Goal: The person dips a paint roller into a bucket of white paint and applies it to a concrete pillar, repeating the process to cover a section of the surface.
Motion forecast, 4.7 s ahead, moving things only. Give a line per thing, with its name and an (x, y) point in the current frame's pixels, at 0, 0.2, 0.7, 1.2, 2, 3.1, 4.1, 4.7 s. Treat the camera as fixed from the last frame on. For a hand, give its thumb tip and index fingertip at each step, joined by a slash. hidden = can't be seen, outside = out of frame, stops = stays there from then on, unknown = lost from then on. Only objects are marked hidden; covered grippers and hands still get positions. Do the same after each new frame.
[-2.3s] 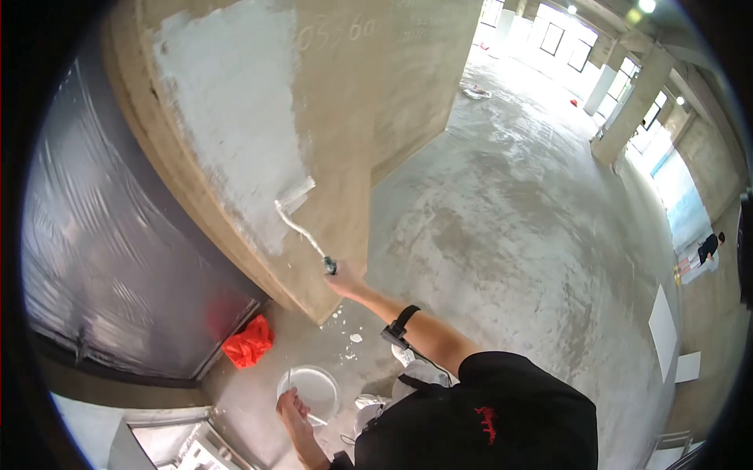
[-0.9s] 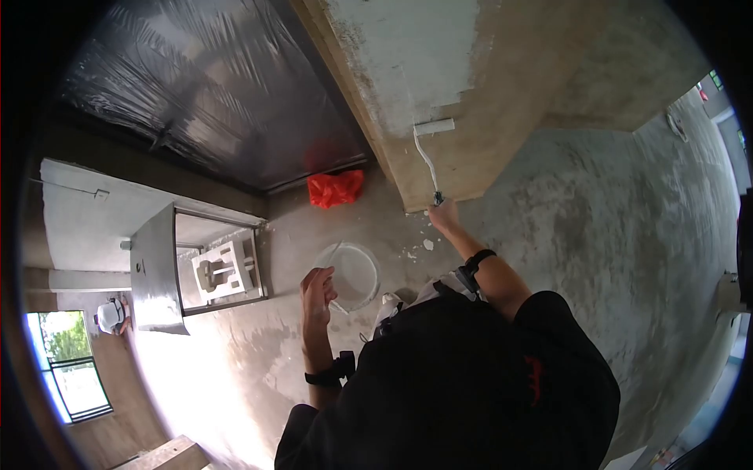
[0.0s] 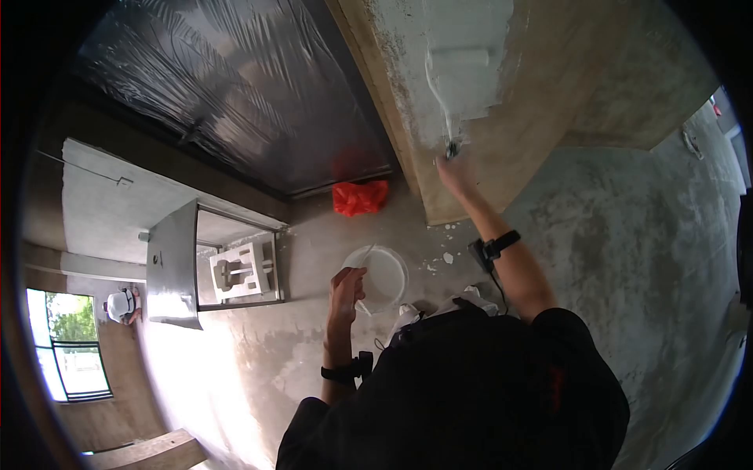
small white paint roller: (438, 96) (443, 147) (446, 169) (427, 102) (442, 175) (440, 111) (456, 87) outside
right hand: (442, 157)/(446, 161) (446, 194)/(450, 202) (446, 209)/(455, 217) (446, 145)/(444, 163) (451, 206)/(449, 220) (447, 152)/(447, 170) (466, 133)/(462, 153) outside

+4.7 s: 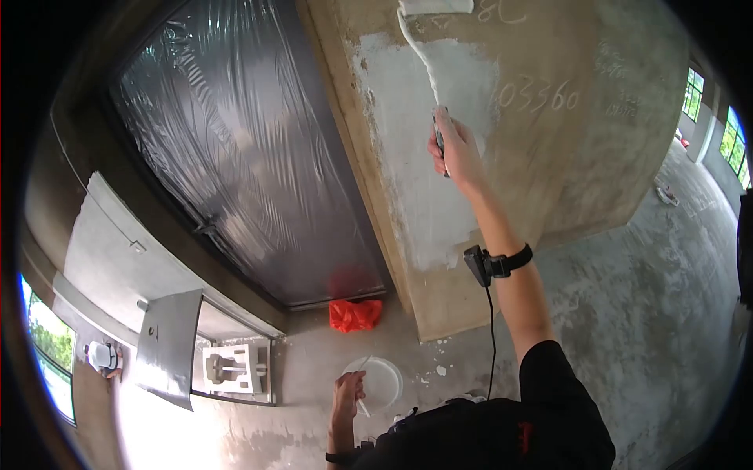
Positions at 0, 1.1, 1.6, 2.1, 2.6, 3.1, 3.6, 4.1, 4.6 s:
small white paint roller: (427, 65) (457, 284) (450, 173) (440, 30) (446, 191) (458, 294) (457, 227) (464, 305) (423, 377)
right hand: (441, 109)/(439, 139) (466, 312)/(466, 326) (459, 216)/(455, 240) (455, 73)/(451, 106) (460, 233)/(457, 255) (465, 319)/(464, 323) (463, 285)/(466, 283) (472, 321)/(476, 337) (461, 371)/(477, 374)

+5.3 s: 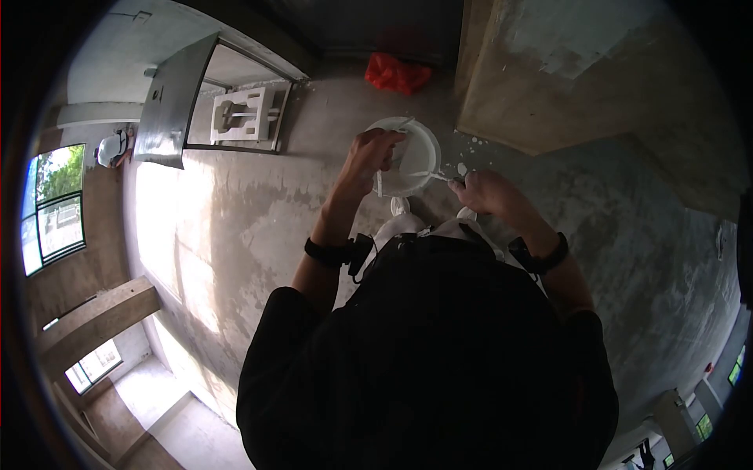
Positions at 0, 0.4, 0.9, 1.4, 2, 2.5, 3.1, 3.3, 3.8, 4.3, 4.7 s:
small white paint roller: (426, 175) (427, 176) (444, 169) (503, 143) (583, 17) hidden hidden hidden hidden hidden hidden
white paint bucket: (401, 156) (402, 156) (407, 152) (411, 149) (390, 151) (371, 152) (359, 153) (363, 153) (373, 159) (374, 168) (376, 168)
left hand: (398, 133)/(392, 147) (400, 136)/(397, 145) (402, 128)/(395, 136) (401, 125)/(392, 134) (388, 131)/(379, 139) (376, 132)/(366, 138) (364, 129)/(355, 135) (365, 128)/(358, 135) (374, 134)/(365, 140) (376, 142)/(368, 148) (378, 142)/(370, 148)
right hand: (453, 183)/(471, 190) (455, 186)/(472, 194) (488, 195)/(500, 209) (527, 173)/(530, 201) (594, 89)/(577, 120) unknown

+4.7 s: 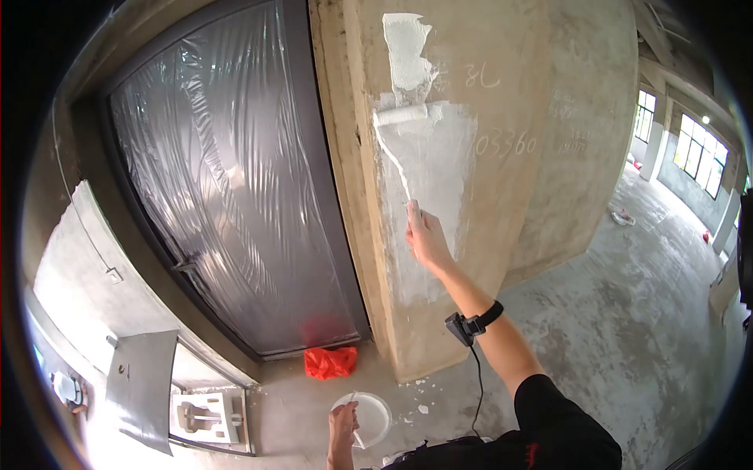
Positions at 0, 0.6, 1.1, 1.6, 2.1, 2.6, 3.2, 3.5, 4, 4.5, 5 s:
small white paint roller: (399, 168) (389, 74) (384, 77) (404, 172) (524, 248) (632, 239) (473, 21) (421, 49) (426, 124) (416, 57) (409, 104)
left hand: (355, 404)/(352, 410) (352, 404)/(349, 412) (348, 403)/(344, 411) (349, 404)/(345, 412) (345, 405)/(342, 413) (343, 403)/(339, 409) (343, 403)/(340, 411) (339, 405)/(337, 414) stops
right hand: (413, 202)/(415, 230) (404, 103)/(403, 135) (394, 108)/(394, 142) (420, 209)/(421, 237) (542, 291)/(539, 318) (641, 298)/(624, 329) (494, 51)/(495, 84) (436, 78)/(432, 105) (440, 157)/(436, 188) (430, 89)/(429, 121) (420, 140)/(418, 172)

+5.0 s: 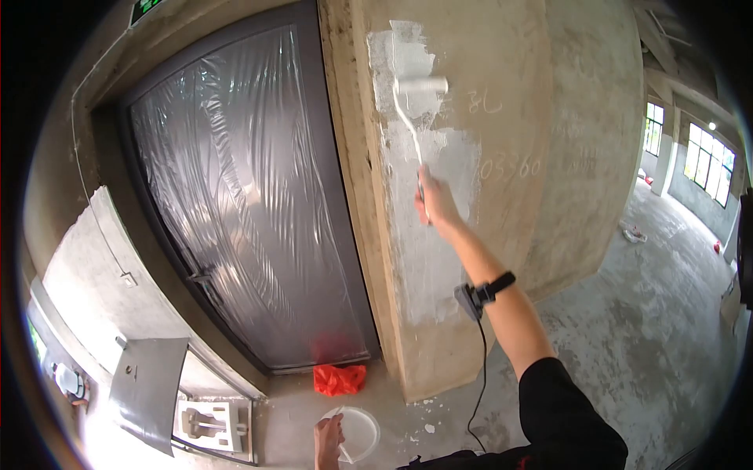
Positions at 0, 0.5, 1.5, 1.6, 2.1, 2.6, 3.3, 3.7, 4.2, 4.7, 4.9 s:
small white paint roller: (413, 132) (422, 244) (386, 71) (387, 85) (402, 188) (436, 235) (432, 146) (439, 230) (443, 292) (453, 307) (448, 273)
white paint bucket: (351, 434) (351, 434) (355, 434) (354, 435) (353, 436) (359, 433) (365, 422) (369, 421) (375, 422) (381, 422) (372, 424)
left hand: (340, 416)/(338, 425) (342, 417)/(339, 425) (346, 415)/(342, 424) (344, 416)/(340, 425) (343, 418)/(340, 426) (348, 413)/(346, 422) (356, 403)/(353, 411) (359, 402)/(356, 410) (367, 402)/(364, 411) (375, 405)/(371, 414) (373, 411)/(367, 421)
right hand: (423, 166)/(422, 196) (433, 275)/(434, 297) (399, 100)/(399, 132) (399, 115)/(398, 147) (414, 222)/(415, 250) (445, 271)/(443, 295) (444, 180)/(443, 207) (452, 261)/(453, 287) (454, 318)/(457, 337) (456, 327)/(457, 346) (458, 300)/(460, 321)

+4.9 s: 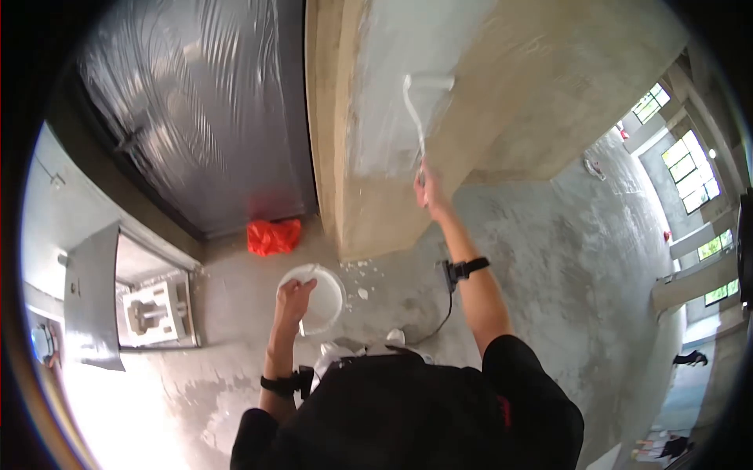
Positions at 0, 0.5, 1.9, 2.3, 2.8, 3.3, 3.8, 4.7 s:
small white paint roller: (419, 123) (420, 125) (375, 145) (385, 187) (404, 158) (404, 183) (410, 162) (409, 161)
white paint bucket: (312, 298) (299, 304) (341, 271) (345, 267) (339, 268) (348, 257) (352, 248) (354, 252)
left hand: (312, 281)/(306, 294) (309, 291)/(300, 304) (309, 253)/(313, 270) (316, 248)/(318, 267) (310, 248)/(314, 266) (310, 238)/(322, 254) (310, 226)/(327, 241) (316, 226)/(330, 244)
right hand: (426, 157)/(422, 181) (428, 156)/(422, 179) (400, 182)/(399, 198) (400, 216)/(398, 232) (413, 192)/(412, 209) (414, 212)/(414, 229) (418, 193)/(420, 211) (422, 192)/(423, 210)

